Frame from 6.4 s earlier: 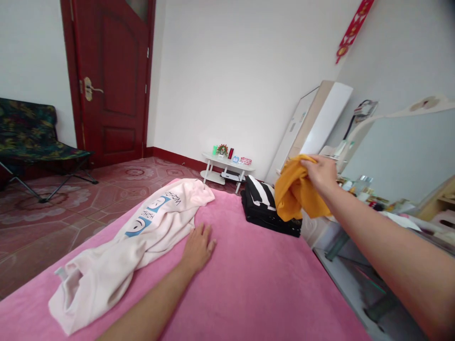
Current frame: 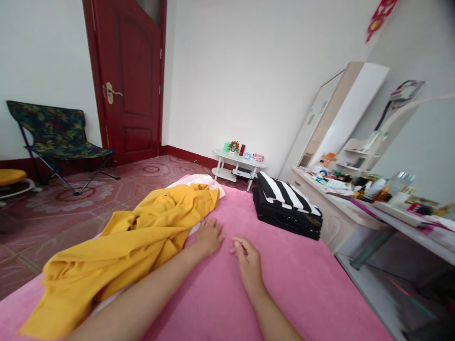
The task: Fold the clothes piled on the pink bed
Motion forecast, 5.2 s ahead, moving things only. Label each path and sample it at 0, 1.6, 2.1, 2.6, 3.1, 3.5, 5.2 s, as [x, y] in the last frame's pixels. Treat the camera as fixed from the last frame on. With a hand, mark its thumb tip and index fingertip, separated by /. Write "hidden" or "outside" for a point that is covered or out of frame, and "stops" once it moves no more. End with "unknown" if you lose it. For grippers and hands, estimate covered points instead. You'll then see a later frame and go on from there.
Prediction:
black and white striped top: [286, 197] [257, 205] [240, 256] [239, 258] [248, 259] [254, 262] [231, 262]
left hand: [225, 231]/[225, 222] [179, 191]/[185, 182] [231, 215]/[234, 218] [225, 240]/[222, 216] [237, 263]/[241, 253] [239, 297]/[251, 288] unknown
right hand: [237, 244]/[231, 239] [268, 238]/[274, 253] unknown

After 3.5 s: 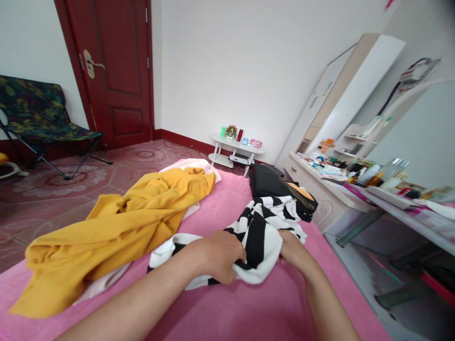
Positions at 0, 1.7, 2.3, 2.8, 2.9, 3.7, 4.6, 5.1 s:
black and white striped top: [249, 242] [226, 242] [232, 257] [256, 285] [243, 284] [251, 282] [211, 274] [204, 287]
right hand: [271, 243]/[269, 249] [263, 238]/[262, 224] [283, 239]/[286, 227] [406, 238]/[430, 239] [372, 229]/[382, 221] [303, 223]/[301, 220] [274, 239]/[265, 217] [304, 241]/[293, 238]

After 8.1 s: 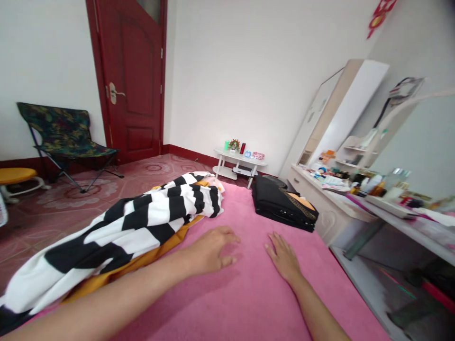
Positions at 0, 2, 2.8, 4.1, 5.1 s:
black top with gold trim: [282, 199] [309, 198] [239, 242] [229, 260] [230, 276]
left hand: [236, 260]/[243, 242] [268, 276]/[277, 271] [199, 248]/[208, 239] outside [172, 284]/[184, 265]
right hand: [268, 245]/[270, 235] [324, 154]/[317, 153] [271, 257]/[269, 252] outside [323, 326]/[304, 293]

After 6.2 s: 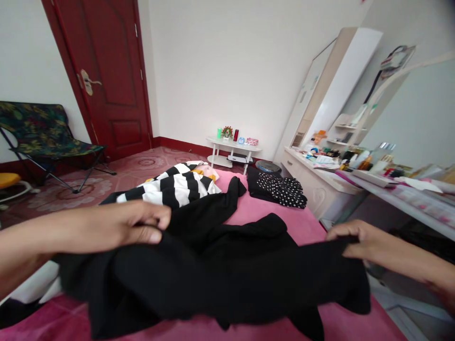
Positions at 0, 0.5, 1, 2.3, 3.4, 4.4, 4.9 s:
black top with gold trim: [220, 270] [218, 249] [209, 238] [157, 183] [133, 200] stops
left hand: [171, 224]/[161, 226] [179, 265]/[194, 216] [170, 296]/[190, 243] [133, 197]/[141, 175] [192, 208]/[201, 184] [240, 226]/[235, 212] [235, 221]/[235, 201]
right hand: [331, 254]/[327, 252] [292, 281]/[266, 232] [244, 195]/[226, 183] [213, 156]/[207, 144] [282, 212]/[281, 208] [269, 192]/[275, 192] unknown

